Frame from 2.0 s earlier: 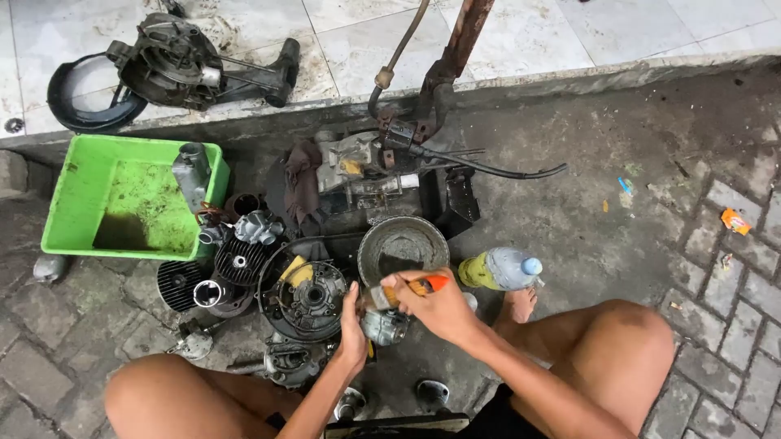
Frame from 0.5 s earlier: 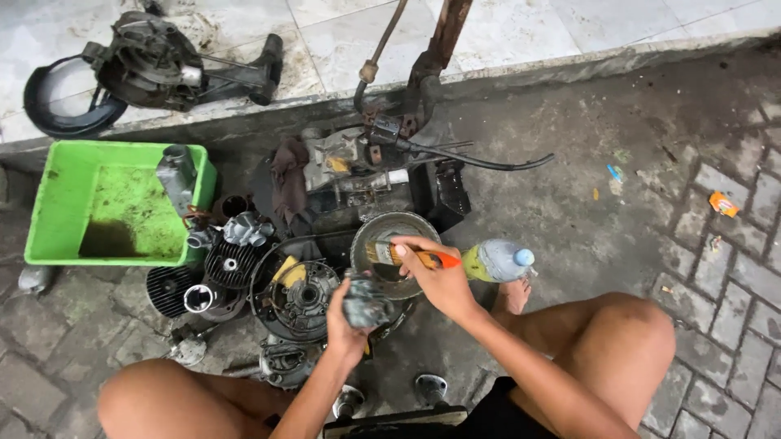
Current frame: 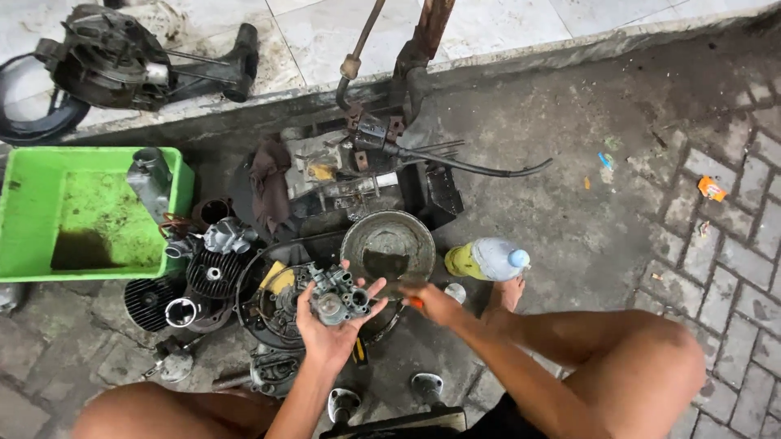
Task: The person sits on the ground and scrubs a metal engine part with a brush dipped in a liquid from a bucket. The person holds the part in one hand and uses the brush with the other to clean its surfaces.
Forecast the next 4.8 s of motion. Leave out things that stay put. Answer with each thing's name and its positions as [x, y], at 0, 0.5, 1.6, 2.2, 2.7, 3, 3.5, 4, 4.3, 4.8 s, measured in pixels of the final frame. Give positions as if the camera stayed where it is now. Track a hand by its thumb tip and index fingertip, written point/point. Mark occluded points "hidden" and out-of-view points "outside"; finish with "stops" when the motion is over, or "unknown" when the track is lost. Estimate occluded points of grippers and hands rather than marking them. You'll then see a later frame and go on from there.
gray metal carburetor: [337, 296] [325, 296] [353, 322] [372, 325] [369, 310] [372, 304] [372, 314] [357, 317] [347, 319] [351, 319]
orange-handled paintbrush: [409, 299] [396, 302] [372, 299] [384, 281] [383, 278] [380, 274] [381, 276] [390, 271] [376, 290] [382, 297]
left hand: [313, 284]/[347, 266] [297, 284]/[336, 261] [304, 276]/[340, 274] [339, 296]/[353, 287] [387, 305]/[373, 276] [396, 320]/[371, 278] [377, 303]/[366, 279] [324, 284]/[360, 273] [313, 286]/[365, 276] [313, 295]/[345, 292]
right hand: [404, 304]/[395, 288] [390, 298]/[383, 280] [374, 307]/[369, 293] [383, 279]/[375, 277] [376, 270]/[399, 293] [372, 272]/[385, 294] [372, 271]/[373, 277] [383, 274]/[377, 266] [365, 296]/[357, 291] [371, 292]/[382, 308]

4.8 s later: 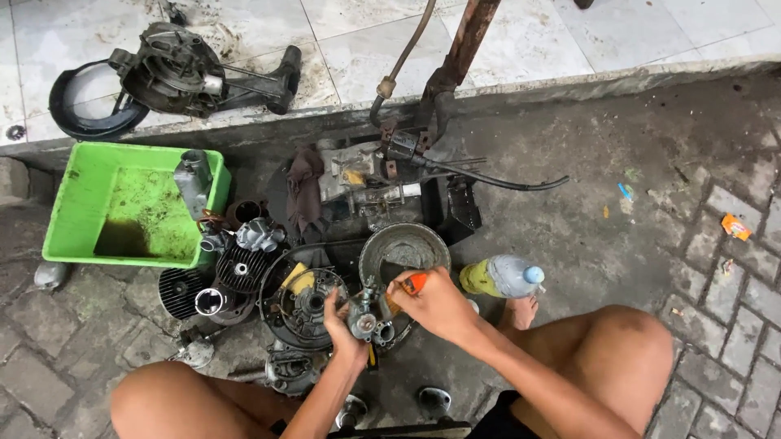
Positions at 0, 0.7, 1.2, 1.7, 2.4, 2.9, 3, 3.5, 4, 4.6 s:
gray metal carburetor: [367, 317] [368, 321] [369, 319] [368, 318] [359, 308] [351, 307] stops
orange-handled paintbrush: [402, 294] [400, 291] [395, 298] [419, 269] [423, 273] [414, 287] [404, 296] [411, 289] [414, 287] [402, 306]
left hand: [334, 291]/[364, 291] [336, 295]/[366, 287] [336, 297]/[361, 290] [330, 296]/[369, 286] [332, 290]/[351, 284] [321, 292]/[352, 280] [319, 291]/[344, 280] [312, 285]/[360, 276] [329, 284]/[350, 280] [323, 286]/[350, 288]
right hand: [392, 288]/[400, 305] [391, 292]/[388, 302] [383, 298]/[385, 293] [408, 265]/[404, 282] [420, 266]/[412, 269] [410, 282]/[401, 277] [408, 297]/[392, 288] [405, 286]/[397, 277] [413, 287]/[406, 276] [397, 304]/[388, 298]

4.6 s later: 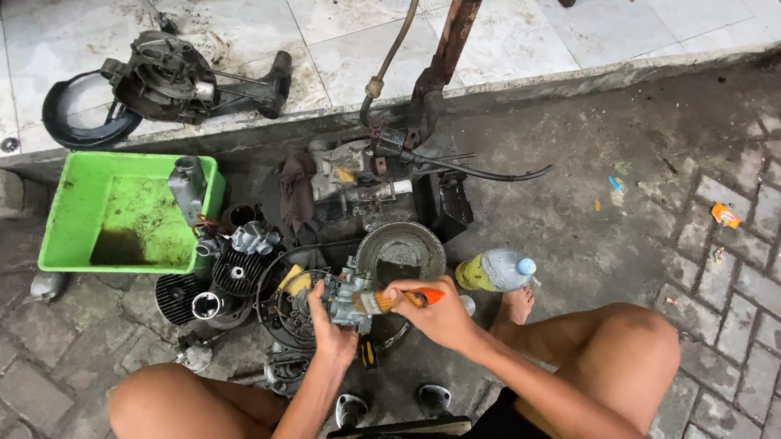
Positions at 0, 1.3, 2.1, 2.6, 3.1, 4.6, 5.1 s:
orange-handled paintbrush: [397, 300] [392, 302] [389, 319] [398, 291] [394, 302] [406, 286] [407, 284]
left hand: [319, 285]/[346, 287] [332, 283]/[358, 289] [329, 297]/[345, 297] [331, 293]/[352, 288] [341, 289]/[363, 293] [340, 290]/[355, 288] [335, 283]/[358, 280]
right hand: [391, 298]/[382, 293] [385, 298]/[377, 294] [381, 324]/[367, 303] [393, 286]/[387, 283] [386, 300]/[376, 293] [402, 283]/[397, 280] [401, 283]/[392, 274]

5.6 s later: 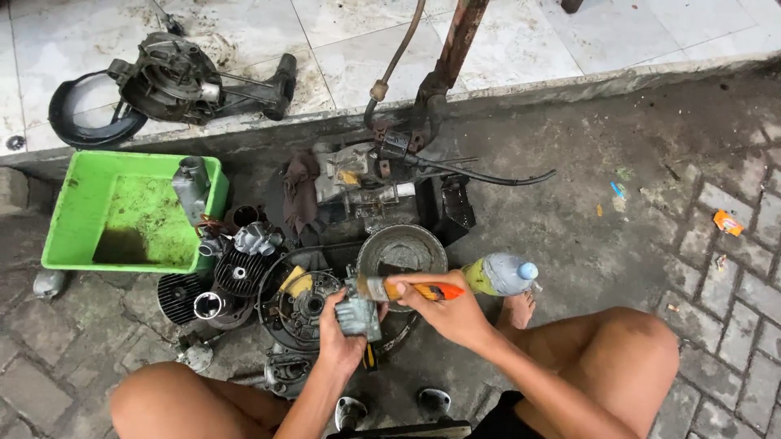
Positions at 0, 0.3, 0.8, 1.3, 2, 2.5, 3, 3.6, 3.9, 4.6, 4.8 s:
gray metal carburetor: [358, 312] [350, 311] [344, 310] [347, 303] [344, 306] [349, 302] [345, 302] [340, 307] [346, 308] stops
orange-handled paintbrush: [409, 290] [405, 303] [395, 315] [405, 299] [405, 301] [407, 301] [398, 315] [396, 320] [403, 312] [409, 299] [411, 305]
left hand: [343, 290]/[360, 285] [336, 295]/[356, 288] [330, 299]/[361, 286] [331, 284]/[358, 280] [331, 289]/[342, 291] [336, 290]/[338, 282] [326, 288]/[348, 282] [317, 296]/[331, 280] [324, 286]/[348, 282] [325, 296]/[356, 291] [323, 298]/[354, 285]
right hand: [401, 291]/[390, 278] [390, 306]/[381, 293] [383, 317]/[374, 305] [393, 300]/[381, 291] [393, 297]/[385, 292] [399, 300]/[391, 289] [389, 320]/[379, 303] [388, 325]/[379, 311] [396, 316]/[387, 302] [401, 301]/[393, 287] [406, 305]/[397, 295]

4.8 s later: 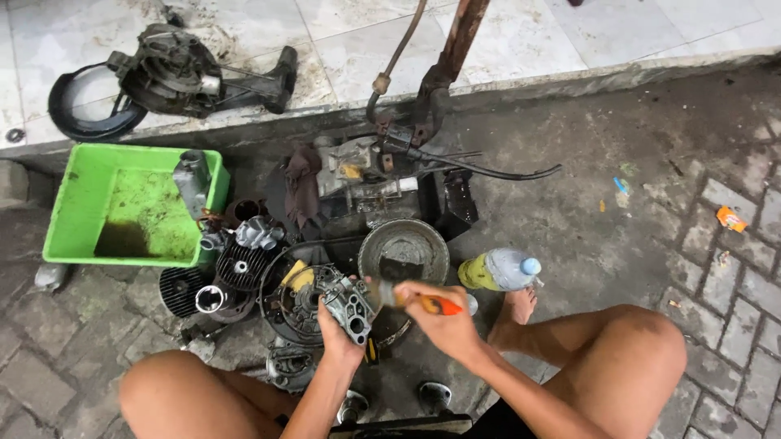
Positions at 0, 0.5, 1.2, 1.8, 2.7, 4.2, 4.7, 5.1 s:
gray metal carburetor: [347, 306] [359, 312] [370, 321] [374, 324] [383, 322] [356, 309] [353, 307] [347, 298]
orange-handled paintbrush: [411, 299] [419, 285] [411, 302] [415, 304] [418, 285] [421, 257] [400, 306] [409, 274]
left hand: [323, 291]/[354, 278] [338, 289]/[369, 281] [353, 289]/[383, 292] [352, 293]/[384, 295] [360, 294]/[386, 297] [335, 288]/[365, 270] [338, 289]/[359, 270] [305, 279]/[358, 263]
right hand: [407, 298]/[397, 289] [409, 278]/[402, 272] [398, 306]/[387, 289] [409, 322]/[389, 308] [406, 289]/[397, 272] [421, 249]/[419, 250] [398, 304]/[384, 293] [399, 270]/[399, 271]

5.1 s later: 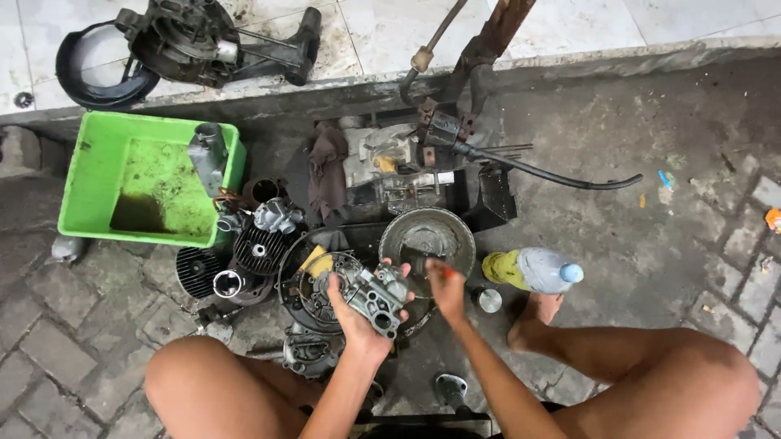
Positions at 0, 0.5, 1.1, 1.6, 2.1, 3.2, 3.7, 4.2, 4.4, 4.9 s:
gray metal carburetor: [376, 296] [378, 287] [382, 296] [381, 287] [376, 285] [392, 288] [395, 293] [391, 295] [395, 294] [398, 286]
orange-handled paintbrush: [437, 268] [433, 295] [438, 285] [449, 277] [450, 280] [455, 298] [467, 293] [459, 303] [465, 300] [468, 299]
left hand: [333, 275]/[387, 259] [365, 255]/[383, 260] [361, 272]/[385, 273] [361, 269]/[384, 266] [357, 259]/[380, 252] [362, 263]/[402, 261] [362, 262]/[402, 266] [366, 258]/[393, 267] [380, 260]/[395, 269] [384, 266]/[398, 271]
right hand: [427, 264]/[426, 264] [429, 286]/[422, 287] [425, 279]/[417, 274] [443, 268]/[436, 265] [441, 271]/[435, 267] [442, 300]/[429, 297] [451, 290]/[439, 280] [444, 300]/[431, 291] [449, 293]/[434, 286] [455, 297]/[444, 290]

